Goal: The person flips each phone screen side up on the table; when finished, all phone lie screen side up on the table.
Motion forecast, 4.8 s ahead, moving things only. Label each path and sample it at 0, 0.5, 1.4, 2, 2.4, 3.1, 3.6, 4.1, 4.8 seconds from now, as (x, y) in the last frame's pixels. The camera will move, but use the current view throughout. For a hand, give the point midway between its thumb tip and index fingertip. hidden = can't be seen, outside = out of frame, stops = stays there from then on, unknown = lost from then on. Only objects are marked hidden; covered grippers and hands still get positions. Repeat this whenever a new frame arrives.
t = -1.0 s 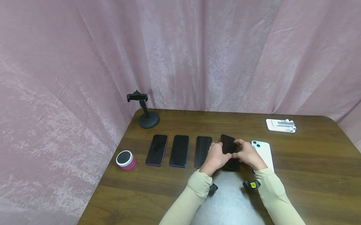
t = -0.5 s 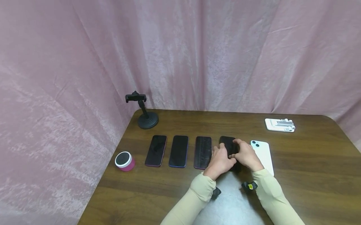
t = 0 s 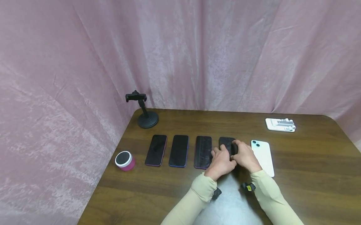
left hand: (227, 155) (228, 155) (247, 155) (256, 163) (256, 167) (257, 164) (255, 166) (257, 165) (260, 154)
right hand: (231, 149) (231, 148) (253, 137) (260, 146) (260, 148) (261, 149) (263, 145) (262, 144) (257, 139)

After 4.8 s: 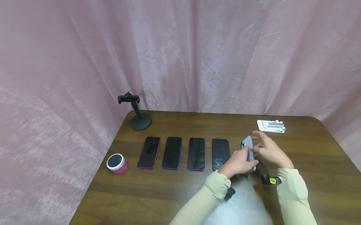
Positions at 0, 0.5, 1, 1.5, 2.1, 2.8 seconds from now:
left hand: (252, 155) (248, 153) (246, 153) (243, 154) (243, 154) (246, 159)
right hand: (248, 140) (244, 142) (242, 144) (242, 146) (245, 148) (248, 154)

